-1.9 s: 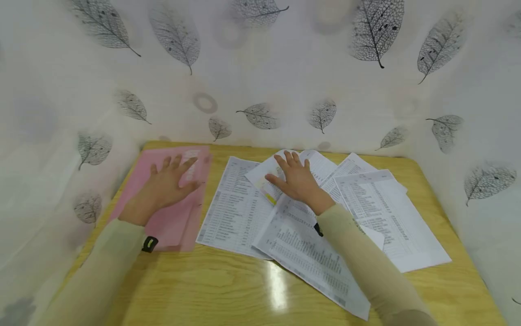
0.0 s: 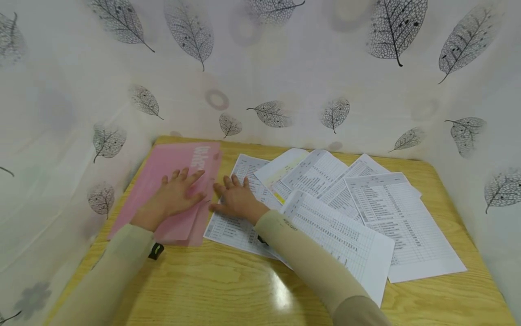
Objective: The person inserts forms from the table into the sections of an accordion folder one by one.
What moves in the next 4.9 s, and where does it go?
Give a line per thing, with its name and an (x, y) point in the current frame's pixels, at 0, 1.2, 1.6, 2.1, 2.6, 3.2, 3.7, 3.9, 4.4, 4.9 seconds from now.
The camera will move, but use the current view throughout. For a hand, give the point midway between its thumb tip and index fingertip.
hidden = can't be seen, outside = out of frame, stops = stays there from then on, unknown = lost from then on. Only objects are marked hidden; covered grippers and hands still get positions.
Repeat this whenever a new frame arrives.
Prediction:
left hand: (203, 181) (209, 179) (207, 175) (206, 172) (195, 166) (168, 152) (165, 153) (165, 153) (173, 157) (175, 160)

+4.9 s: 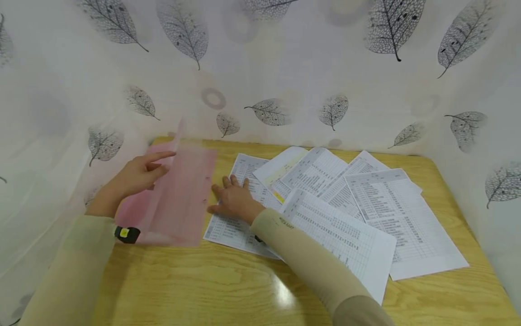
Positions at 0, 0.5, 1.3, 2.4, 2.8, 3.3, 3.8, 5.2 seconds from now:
white printed form: (329, 238) (329, 238) (329, 238) (329, 251) (327, 251) (327, 232) (326, 233) (309, 201)
right hand: (209, 197) (220, 183) (301, 182) (348, 211) (348, 215) (349, 204) (345, 206) (333, 189)

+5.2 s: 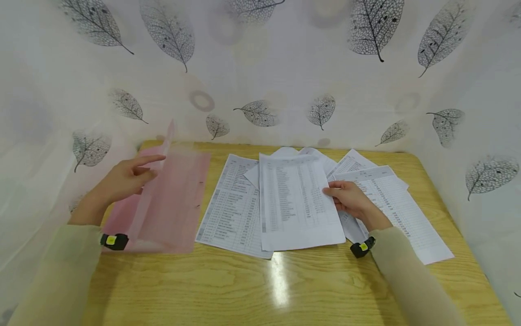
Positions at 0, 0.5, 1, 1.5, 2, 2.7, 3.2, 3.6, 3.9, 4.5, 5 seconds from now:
white printed form: (299, 200) (288, 189) (264, 184) (241, 180) (227, 178) (210, 180) (200, 184) (191, 184) (184, 185) (184, 183) (179, 186)
right hand: (322, 188) (315, 181) (293, 174) (270, 168) (257, 164) (240, 165) (229, 167) (218, 170) (210, 172) (211, 168) (202, 174)

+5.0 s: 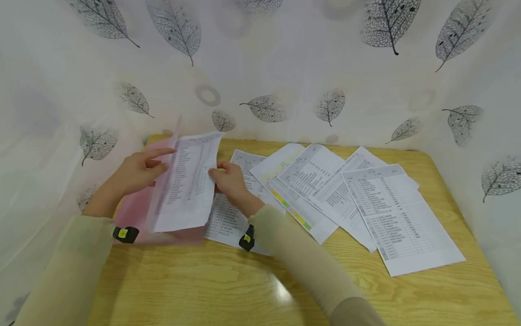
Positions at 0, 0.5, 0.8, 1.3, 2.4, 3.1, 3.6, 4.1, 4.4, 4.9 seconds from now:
right hand: (208, 170) (208, 170) (209, 173) (208, 173) (193, 177) (187, 175) (187, 175) (192, 176) stops

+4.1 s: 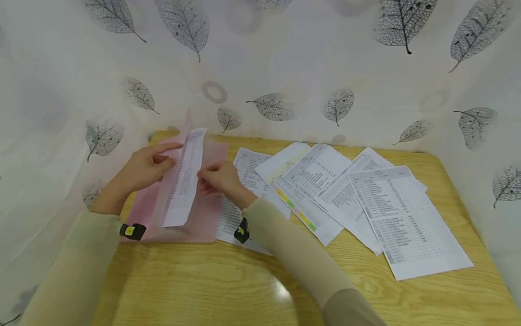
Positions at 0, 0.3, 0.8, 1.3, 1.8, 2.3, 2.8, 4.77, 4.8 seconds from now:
right hand: (197, 174) (197, 177) (196, 176) (215, 171) (255, 171) (317, 171) (377, 177) (425, 199) (425, 199)

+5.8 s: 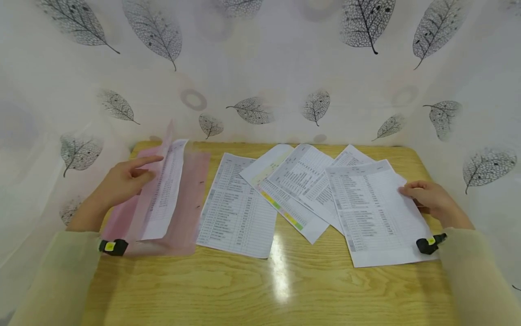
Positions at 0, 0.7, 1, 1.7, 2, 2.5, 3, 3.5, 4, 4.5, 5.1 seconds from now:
white printed form: (378, 210) (351, 198) (335, 194) (308, 188) (298, 188) (278, 188) (255, 185) (237, 181) (224, 179) (218, 180) (203, 186)
right hand: (401, 191) (378, 185) (363, 181) (338, 174) (327, 173) (308, 173) (286, 170) (269, 165) (258, 163) (251, 163) (237, 168)

